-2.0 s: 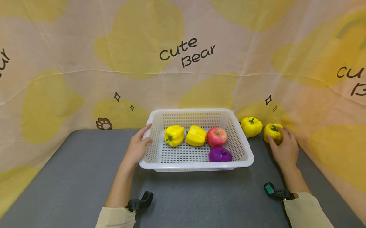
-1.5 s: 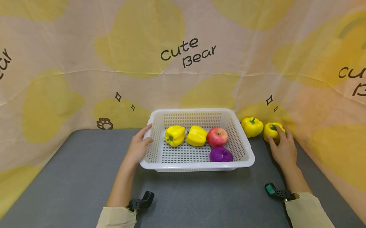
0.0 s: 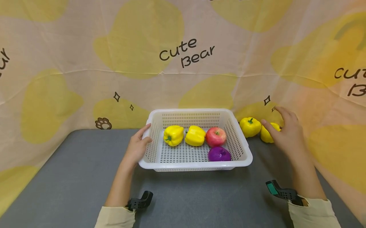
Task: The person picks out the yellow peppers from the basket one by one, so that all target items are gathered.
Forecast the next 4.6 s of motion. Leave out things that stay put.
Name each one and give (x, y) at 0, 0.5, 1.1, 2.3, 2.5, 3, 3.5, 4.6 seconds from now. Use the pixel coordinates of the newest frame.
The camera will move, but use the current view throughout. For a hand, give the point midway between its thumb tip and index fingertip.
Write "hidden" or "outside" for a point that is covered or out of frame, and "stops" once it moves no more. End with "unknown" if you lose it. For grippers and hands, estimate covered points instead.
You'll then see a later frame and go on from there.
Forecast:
right hand: (268, 113) (264, 111) (246, 111) (194, 121) (189, 126) (185, 130) stops

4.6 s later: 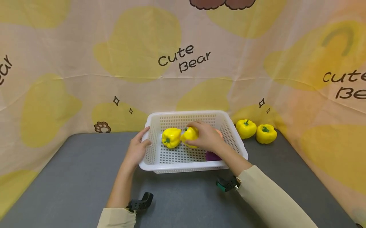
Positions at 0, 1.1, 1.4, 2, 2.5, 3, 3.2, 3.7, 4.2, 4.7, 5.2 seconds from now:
yellow bell pepper: (192, 137) (231, 126) (242, 125) (251, 124) (256, 123) (256, 128) (254, 130) (251, 134) (249, 137) stops
right hand: (184, 134) (230, 124) (239, 122) (248, 122) (253, 121) (253, 125) (251, 127) (248, 132) (246, 136) stops

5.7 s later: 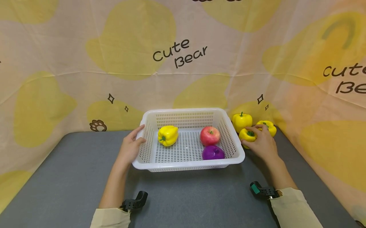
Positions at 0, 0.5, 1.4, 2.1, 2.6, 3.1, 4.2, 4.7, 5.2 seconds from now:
right hand: (243, 134) (242, 134) (242, 135) (242, 134) (242, 133) (243, 130) (235, 125) (232, 125) (222, 124)

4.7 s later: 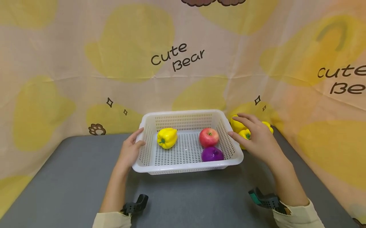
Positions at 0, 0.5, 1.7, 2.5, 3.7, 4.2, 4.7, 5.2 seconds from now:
yellow bell pepper: (167, 138) (167, 138) (167, 138) (166, 138) (168, 145) (169, 146) (168, 143) (168, 138)
right hand: (230, 127) (220, 126) (169, 124) (161, 134) (162, 145) (160, 144) (158, 141) (159, 136)

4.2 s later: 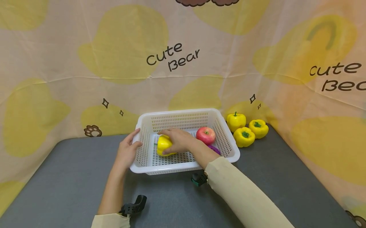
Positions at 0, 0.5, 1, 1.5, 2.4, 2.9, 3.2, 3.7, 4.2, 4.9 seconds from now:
yellow bell pepper: (166, 146) (165, 143) (165, 139) (176, 134) (226, 128) (240, 120) (252, 116) (259, 117) (263, 122) (268, 126)
right hand: (158, 144) (156, 141) (157, 137) (166, 132) (221, 126) (236, 118) (249, 113) (258, 111) (262, 116) (267, 121)

